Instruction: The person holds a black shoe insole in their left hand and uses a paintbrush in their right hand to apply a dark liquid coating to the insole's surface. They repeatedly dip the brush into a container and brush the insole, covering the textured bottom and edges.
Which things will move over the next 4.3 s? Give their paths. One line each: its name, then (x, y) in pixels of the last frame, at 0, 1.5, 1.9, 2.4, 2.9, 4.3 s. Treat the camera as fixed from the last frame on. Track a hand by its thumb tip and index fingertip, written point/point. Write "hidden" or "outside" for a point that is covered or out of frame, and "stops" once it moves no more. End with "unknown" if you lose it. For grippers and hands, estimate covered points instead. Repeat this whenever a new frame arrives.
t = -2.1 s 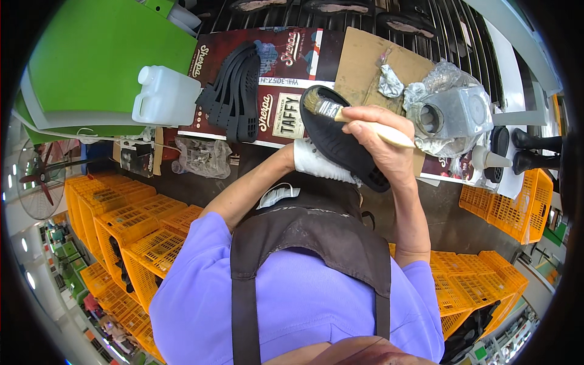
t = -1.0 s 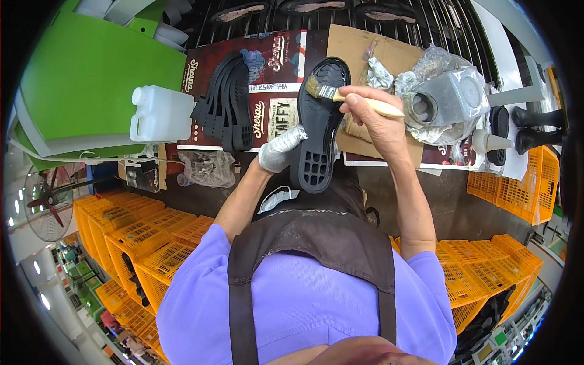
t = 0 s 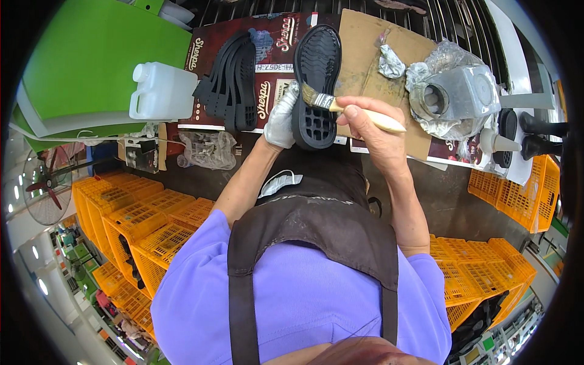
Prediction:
black rubber shoe sole: (317, 88) (335, 109) (337, 125) (337, 139) (336, 138) (332, 99)
wooden-handled paintbrush: (352, 110) (345, 123) (345, 127) (347, 130) (362, 137) (334, 126)
left hand: (289, 85)/(317, 83) (323, 112)/(340, 98) (328, 96)/(346, 116) (323, 120)/(339, 129) (327, 107)/(338, 128) (329, 132)/(341, 129)
right hand: (347, 109)/(340, 101) (341, 126)/(333, 118) (345, 139)/(336, 125) (354, 147)/(340, 134) (370, 152)/(359, 143) (317, 131)/(320, 120)

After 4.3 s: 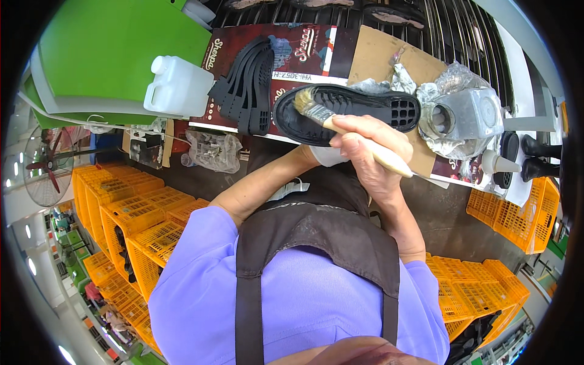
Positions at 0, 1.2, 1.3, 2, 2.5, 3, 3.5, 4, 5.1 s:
black rubber shoe sole: (347, 111) (333, 105) (333, 104) (338, 118) (346, 123) (339, 114) (337, 110) (336, 116) (327, 106)
wooden-handled paintbrush: (351, 136) (369, 119) (361, 130) (361, 146) (401, 103) (390, 113) (382, 112) (396, 101) (380, 110)
left hand: (341, 143)/(353, 140) (300, 94)/(338, 102) (300, 94)/(336, 100) (307, 97)/(340, 107) (329, 114)/(353, 125) (324, 117)/(343, 119) (312, 101)/(342, 106) (313, 105)/(340, 108) (307, 98)/(334, 100)
right hand: (335, 140)/(339, 129) (363, 128)/(359, 114) (356, 136)/(352, 123) (367, 155)/(354, 145) (395, 102)/(397, 93) (380, 105)/(376, 108) (374, 118)/(373, 105) (391, 100)/(391, 89) (373, 107)/(367, 102)

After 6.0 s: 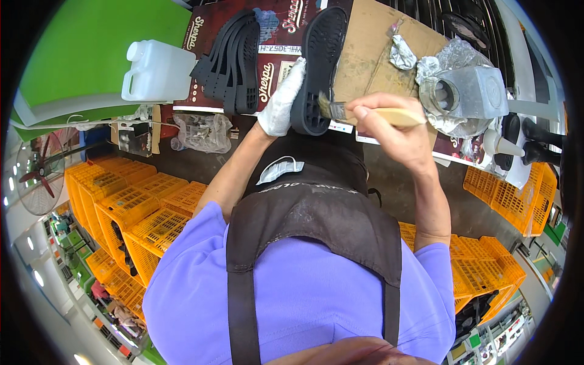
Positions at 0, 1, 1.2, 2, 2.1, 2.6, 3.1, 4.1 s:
black rubber shoe sole: (318, 73) (278, 86) (293, 101) (316, 105) (316, 104) (313, 97) (308, 98) (310, 72)
wooden-handled paintbrush: (370, 113) (418, 91) (417, 95) (389, 106) (378, 117) (366, 132) (387, 97) (384, 109)
left hand: (296, 68)/(320, 62) (344, 104)/(325, 42) (317, 67)/(320, 43) (322, 79)/(322, 52) (322, 78)/(325, 52) (321, 73)/(323, 58) (313, 65)/(313, 46) (277, 62)/(317, 68)
right hand: (360, 112)/(352, 110) (422, 85)/(408, 85) (414, 84)/(403, 82) (371, 97)/(371, 97) (358, 108)/(361, 106) (356, 115)/(350, 135) (376, 84)/(370, 90) (380, 117)/(374, 103)

